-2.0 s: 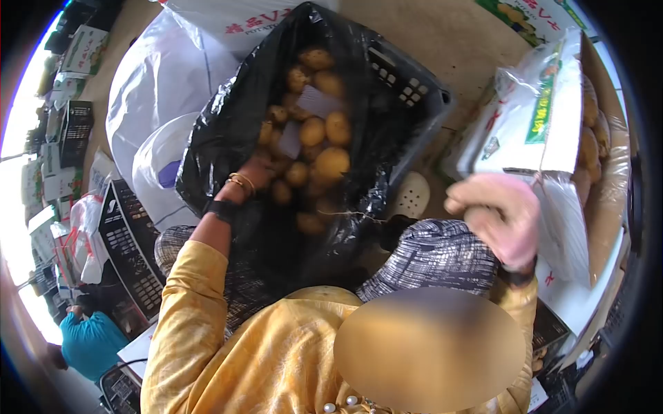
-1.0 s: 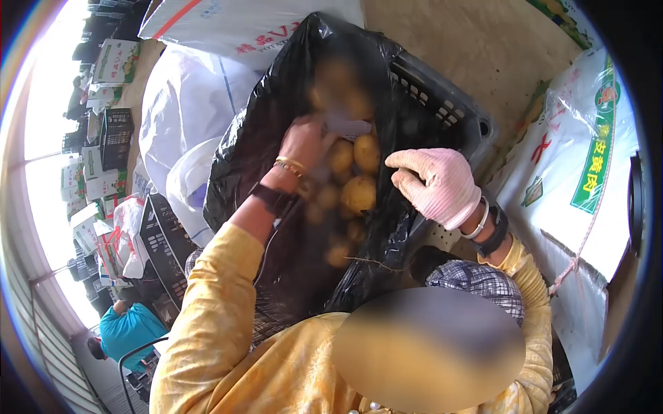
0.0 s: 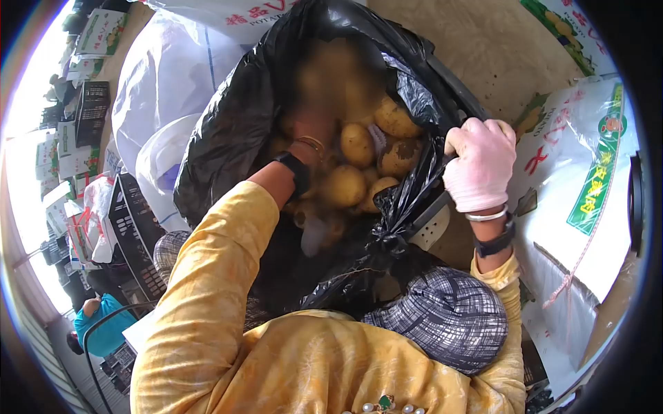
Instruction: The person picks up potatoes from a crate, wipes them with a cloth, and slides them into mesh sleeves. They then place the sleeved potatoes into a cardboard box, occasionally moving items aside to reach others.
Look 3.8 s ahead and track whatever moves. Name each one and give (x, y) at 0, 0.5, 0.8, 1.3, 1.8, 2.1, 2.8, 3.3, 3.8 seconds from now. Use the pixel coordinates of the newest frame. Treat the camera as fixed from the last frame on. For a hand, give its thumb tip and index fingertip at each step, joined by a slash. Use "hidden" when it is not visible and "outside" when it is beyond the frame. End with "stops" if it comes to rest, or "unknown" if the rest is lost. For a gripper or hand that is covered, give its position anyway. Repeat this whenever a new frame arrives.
black crate with plastic liner: (321, 155) (333, 158) (339, 153) (337, 160) (327, 163) (326, 167) (320, 172) stops
white foam mesh sleeve: (377, 138) (377, 138) (377, 138) (377, 138) (363, 165) (349, 199) (89, 240) (109, 223) (102, 232)
round yellow potato: (356, 144) (345, 146) (338, 148) (326, 151) hidden hidden hidden hidden hidden
left hand: (324, 119)/(327, 106) (342, 184)/(350, 163) (363, 129)/(353, 107) (328, 174)/(306, 155) (342, 175)/(360, 145) (336, 180)/(339, 175) (128, 227)/(127, 209) (143, 229)/(137, 213) (132, 232)/(124, 224)
right hand: (460, 149)/(457, 152) (460, 150)/(455, 150) (460, 150)/(456, 150) (459, 152)/(454, 152) (462, 150)/(452, 150) (465, 149)/(455, 149) (359, 136)/(360, 128) (360, 151)/(363, 143) (330, 129)/(343, 111)

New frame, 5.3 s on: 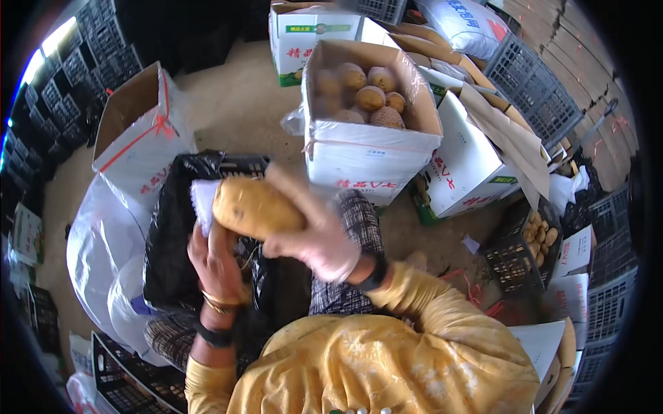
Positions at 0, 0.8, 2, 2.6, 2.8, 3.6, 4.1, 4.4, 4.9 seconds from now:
white foam mesh sleeve: (204, 202) (302, 164) (313, 59) (388, 91) (381, 101) (379, 118) (373, 112) stops
oblong yellow potato: (257, 208) (306, 140) (302, 56) (379, 97) (379, 107) (375, 121) (373, 116) stops
left hand: (222, 225)/(219, 211) (288, 168)/(292, 167) (318, 60)/(320, 33) (360, 84)/(382, 80) (366, 108)/(391, 117) (389, 114)/(381, 104) (384, 79)/(383, 68) (350, 82)/(358, 75) (226, 137)/(225, 136)
right hand: (268, 248)/(268, 176) (305, 159)/(306, 126) (413, 115)/(410, 109) (410, 115)/(410, 109) (409, 115)/(415, 114) (407, 118)/(410, 114) (408, 115)/(416, 117) (407, 117)/(408, 113) (433, 238)/(448, 241)

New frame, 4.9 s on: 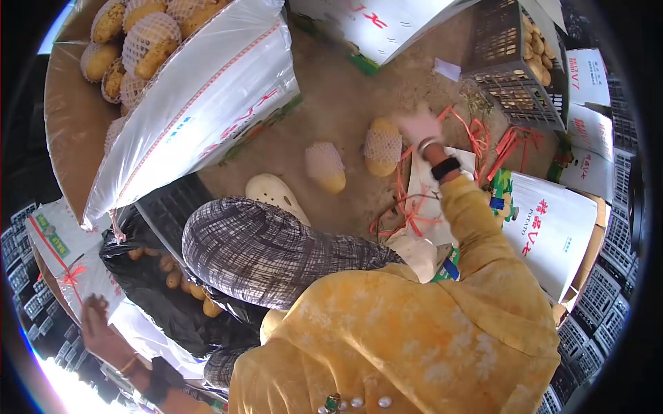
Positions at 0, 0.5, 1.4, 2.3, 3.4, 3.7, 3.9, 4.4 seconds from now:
large potato in mesh sleeve: (382, 146) (397, 148) (82, 99) hidden (56, 124) stops
large potato in mesh sleeve: (325, 167) (325, 167) (325, 167) (318, 168) outside (100, 11) (52, 125) (116, 127)
left hand: (91, 306)/(89, 295) (161, 343)/(160, 337) (164, 346)/(161, 341) (188, 350)/(187, 345) (184, 337)/(182, 332) (189, 337)/(187, 331) (186, 338)/(183, 332) (54, 307)/(43, 291)
right hand: (392, 115)/(418, 103) (407, 137)/(393, 134) (64, 122)/(74, 74) (309, 179)/(331, 153) (124, 15)/outside unknown

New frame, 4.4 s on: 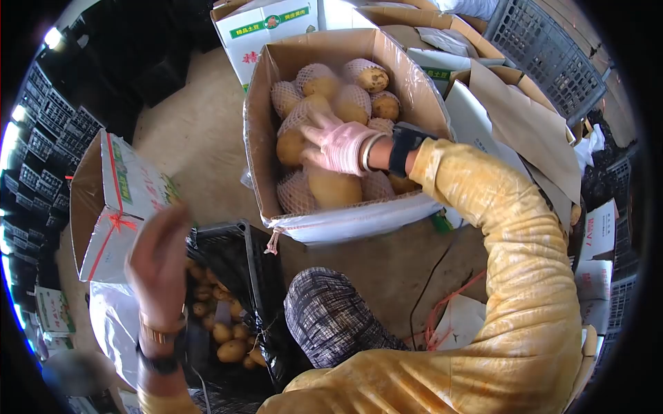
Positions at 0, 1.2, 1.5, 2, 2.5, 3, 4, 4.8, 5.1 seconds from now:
white foam mesh sleeve: (357, 140) (357, 140) (357, 140) (357, 140) (355, 150) (357, 146) hidden (316, 114) (316, 114)
oblong yellow potato: (358, 147) (358, 147) (358, 147) (358, 147) (357, 158) (357, 152) hidden (316, 117) (316, 117)
large potato in mesh sleeve: (300, 129) (334, 103) (345, 110) (366, 113) (374, 107) (376, 114) (360, 149) (355, 140) (355, 140)
left hand: (179, 230)/(179, 207) (338, 72)/(331, 73) (356, 106)/(345, 88) (330, 102)/(334, 93) (376, 158)/(356, 146) (379, 139)/(363, 131) (322, 136)/(309, 124) (175, 350)/(170, 338) (206, 367)/(204, 359)
right hand: (319, 163)/(309, 152) (364, 49)/(375, 36) (365, 56)/(371, 46) (341, 93)/(349, 78) (352, 92)/(374, 74) (358, 98)/(366, 89) (339, 137)/(358, 102) (361, 101)/(373, 85) (346, 117)/(354, 101)

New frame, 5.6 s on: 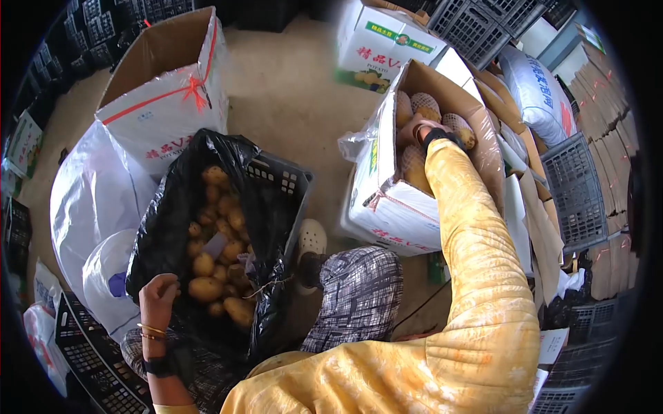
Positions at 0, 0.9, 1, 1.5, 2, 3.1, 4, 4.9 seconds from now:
black crate with plastic liner: (221, 243) (221, 243) (222, 255) (218, 257) (207, 254) stops
large dirt-speckled potato: hidden hidden hidden (259, 227) (259, 227) (224, 233) (194, 320) (214, 303)
white foam mesh sleeve: hidden hidden hidden (287, 215) (269, 214) (253, 255) (155, 255) (189, 258)
left hand: (173, 288)/(175, 280) (184, 280)/(186, 266) (178, 263)/(183, 246) (133, 251)/(129, 252) (106, 255)/(107, 251) (233, 256)/(234, 246) (144, 280)/(150, 272) (169, 268)/(162, 268)
right hand: (399, 136)/(419, 126) (321, 102)/(318, 93) (241, 200)/(219, 202) (293, 211)/(296, 210) (288, 202)/(281, 203) (231, 228)/(225, 214) (223, 326)/(201, 299) (237, 306)/(214, 291)

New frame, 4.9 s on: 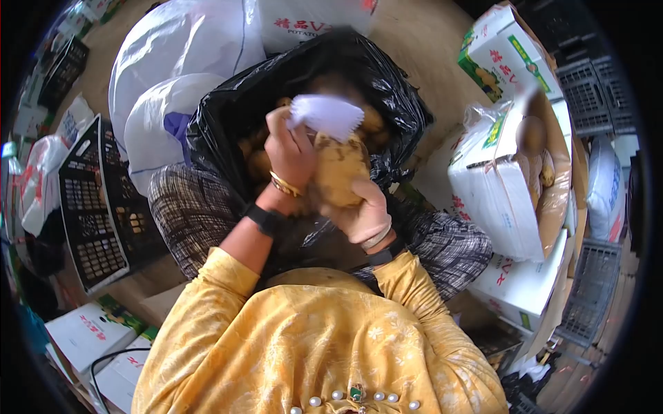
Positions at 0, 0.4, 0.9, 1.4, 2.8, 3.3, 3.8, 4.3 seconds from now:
large dirt-speckled potato: (340, 169) (339, 153) (331, 166) (327, 152) (357, 126) (348, 161) (346, 163) (330, 161)
white foam mesh sleeve: (325, 115) (293, 93) (307, 114) (278, 91) (349, 144) (340, 153) (346, 165) (330, 164)
left hand: (293, 113)/(284, 110) (277, 111)/(286, 110) (291, 128)/(291, 118) (266, 113)/(273, 104) (338, 160)/(342, 149) (313, 125)/(312, 132) (323, 149)/(330, 144) (295, 125)/(329, 123)
right hand: (362, 184)/(330, 161) (353, 176)/(338, 141) (358, 136)/(352, 146) (355, 166)/(336, 130) (335, 166)/(371, 121) (380, 163)/(369, 135) (391, 155)/(362, 138) (357, 145)/(368, 128)

